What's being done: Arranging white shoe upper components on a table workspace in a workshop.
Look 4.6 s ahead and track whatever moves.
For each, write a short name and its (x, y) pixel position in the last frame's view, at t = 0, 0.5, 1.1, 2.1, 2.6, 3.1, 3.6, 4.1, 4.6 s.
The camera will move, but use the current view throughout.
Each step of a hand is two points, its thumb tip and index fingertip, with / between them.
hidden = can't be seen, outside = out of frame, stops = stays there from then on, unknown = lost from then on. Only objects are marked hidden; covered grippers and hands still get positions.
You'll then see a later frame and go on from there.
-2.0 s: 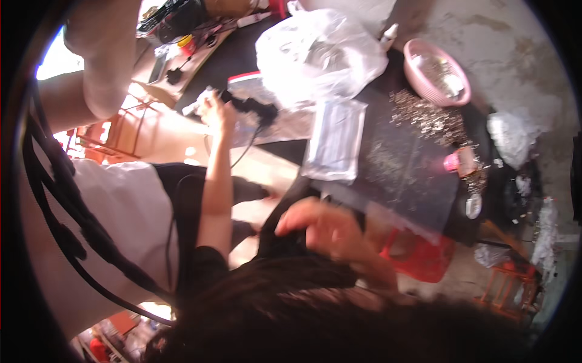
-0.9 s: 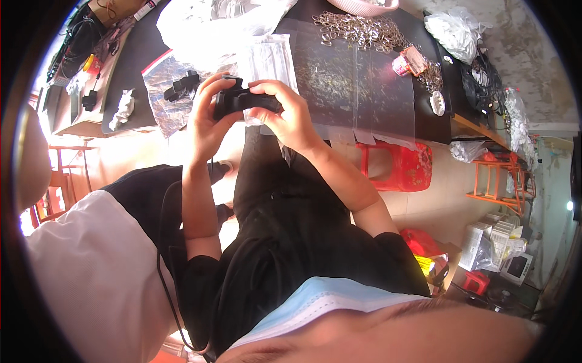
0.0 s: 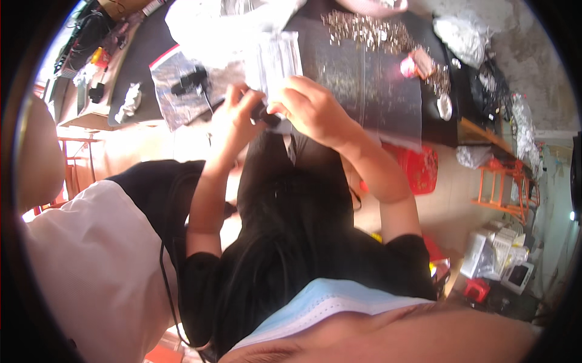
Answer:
black strap-on camera: (264, 115) (245, 103) (244, 96) (248, 129) (255, 137) (258, 130) (239, 141) (238, 108) (222, 112)
left hand: (266, 121)/(262, 97) (256, 110)/(250, 90) (236, 100)/(220, 98) (249, 142)/(251, 120) (275, 165)/(289, 159) (284, 157)/(307, 145) (288, 149)/(309, 139) (290, 111)/(273, 64) (278, 104)/(244, 60)
right hand: (274, 110)/(277, 104) (272, 117)/(270, 101) (256, 113)/(262, 102) (231, 120)/(235, 105) (246, 131)/(242, 126) (248, 124)/(245, 126) (245, 144)/(238, 136) (263, 123)/(263, 117) (257, 129)/(253, 122)

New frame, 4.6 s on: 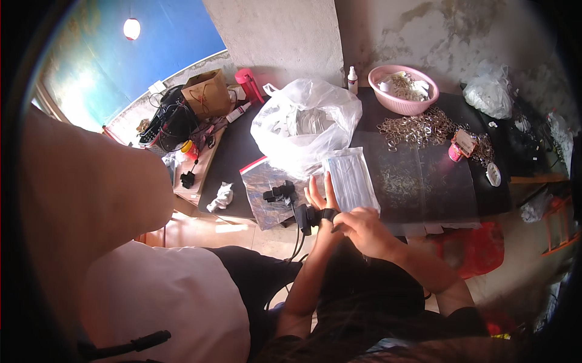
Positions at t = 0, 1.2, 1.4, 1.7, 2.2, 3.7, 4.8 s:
black strap-on camera: (311, 217) (309, 228) (309, 226) (311, 226) (315, 230) hidden hidden
black strap-on camera: (280, 192) (280, 192) (280, 192) (280, 192) (280, 192) (284, 196) (358, 222)
left hand: (354, 210)/(325, 176) (359, 221)/(361, 201) (360, 215)/(360, 198) (363, 209)/(361, 195) (364, 209)/(362, 197) (289, 201)/(276, 191) (345, 231)/(346, 219)
right hand: (339, 230)/(336, 225) (327, 243)/(322, 235) (331, 241)/(329, 233) (332, 250)/(332, 242) (335, 243)/(346, 238) (338, 239)/(334, 233) (364, 235)/(367, 206)

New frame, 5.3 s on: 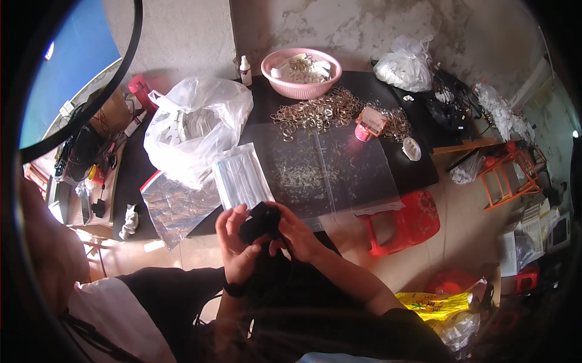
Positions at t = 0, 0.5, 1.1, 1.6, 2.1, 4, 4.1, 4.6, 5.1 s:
black strap-on camera: (260, 222) (251, 229) (260, 232) (273, 238) (272, 234) (295, 273) (296, 273) (291, 260) (287, 249)
left hand: (256, 240)/(240, 217) (248, 231)/(238, 228) (246, 240)/(250, 216) (256, 233)/(264, 227) (266, 238)/(265, 229) (290, 267)/(297, 260) (288, 269)/(297, 260) (265, 251)/(260, 229) (291, 258)/(293, 239)
right hand: (279, 221)/(267, 202) (279, 230)/(286, 211) (275, 246)/(261, 233) (259, 239)/(243, 229) (248, 214)/(247, 187) (252, 311)/(243, 311) (252, 311)/(243, 311) (268, 218)/(259, 217) (255, 203)/(251, 199)

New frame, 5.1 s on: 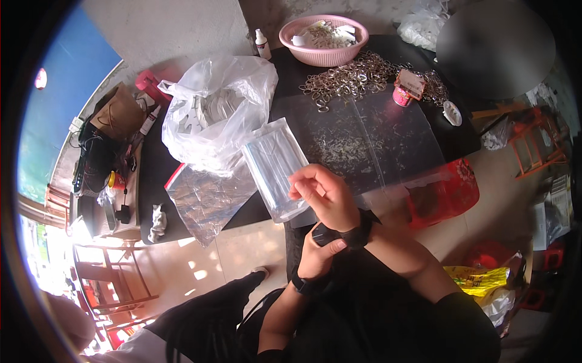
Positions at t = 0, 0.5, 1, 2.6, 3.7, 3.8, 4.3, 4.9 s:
clear packet of face masks: (279, 169) (279, 169) (281, 164) (227, 261) (100, 60) (99, 67) (100, 107) (100, 107)
small black car key: hidden hidden hidden (131, 163) (131, 163) (131, 163) (131, 163) (91, 91)
black strap-on camera: (338, 234) (357, 228) hidden hidden hidden hidden hidden hidden
left hand: (344, 244)/(342, 221) (351, 239)/(345, 217) (284, 202)/(253, 187) (232, 275)/(215, 253) (181, 217)/(178, 206) (158, 205)/(156, 194) (151, 196)/(150, 190) (137, 190)/(135, 186)
right hand: (299, 186)/(294, 182) (317, 178)/(311, 176) (307, 190)/(315, 162) (243, 239)/(241, 234) (106, 63)/(107, 56) (104, 68)/(104, 61) (127, 149)/(126, 140) (99, 95)/(97, 86)

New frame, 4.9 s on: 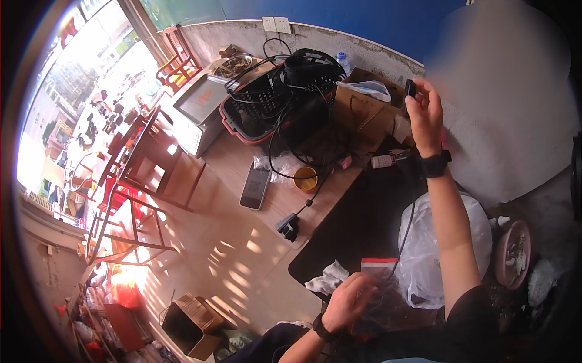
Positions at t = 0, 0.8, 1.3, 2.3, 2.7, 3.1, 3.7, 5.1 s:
clear packet of face masks: (367, 89) (367, 89) (367, 89) (367, 89) (367, 89) (367, 89) (367, 89) (379, 275)
brown paper bag: (367, 111) (367, 111) (367, 111) (367, 111) (367, 111) (367, 111) (362, 108) (378, 281)
pink water bottle: (443, 141) (429, 136) (442, 144) (446, 159) stops
left hand: (373, 291)/(372, 282) (384, 293)/(384, 284) (394, 309)/(396, 302) (417, 348)/(422, 344) (420, 340)/(424, 335) (388, 304)/(390, 297) (343, 278)/(341, 270) (354, 313)/(362, 316)
right hand: (405, 102)/(410, 86) (422, 139)/(436, 118) (434, 143)/(451, 124) outside (470, 357)/(469, 350) (463, 254)/(476, 244) (383, 116)/(391, 91) (409, 255)/(408, 249)

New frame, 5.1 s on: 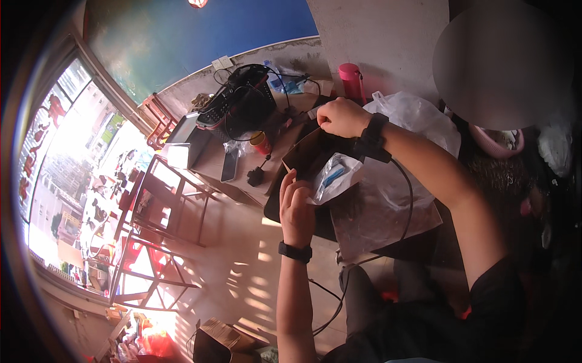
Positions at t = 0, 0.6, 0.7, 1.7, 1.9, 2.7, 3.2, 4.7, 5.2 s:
clear packet of face masks: (335, 178) (314, 156) (306, 152) (317, 75) (322, 75) hidden hidden hidden (339, 87)
brown paper bag: (320, 168) (321, 167) (316, 165) (327, 102) (332, 101) (333, 107) stops
crumpled white tissue: (298, 205) (298, 205) (298, 205) (298, 205) (298, 205) (298, 205) (298, 205) (273, 262) (352, 187)
left hand: (306, 199)/(309, 192) (297, 184)/(292, 177) (293, 180)/(280, 169) (302, 229)/(295, 219) (302, 233)/(296, 224) (355, 307)/(345, 299) (348, 317)/(335, 310) (252, 305)/(244, 305) (373, 269)/(368, 246)
right hand: (323, 124)/(321, 122) (355, 165)/(340, 138) (345, 160)/(339, 140) (341, 78)/(341, 73) (356, 79)/(353, 68) (354, 288)/(354, 285) (363, 275)/(364, 268) (306, 276)/(310, 272) (364, 217)/(372, 194)

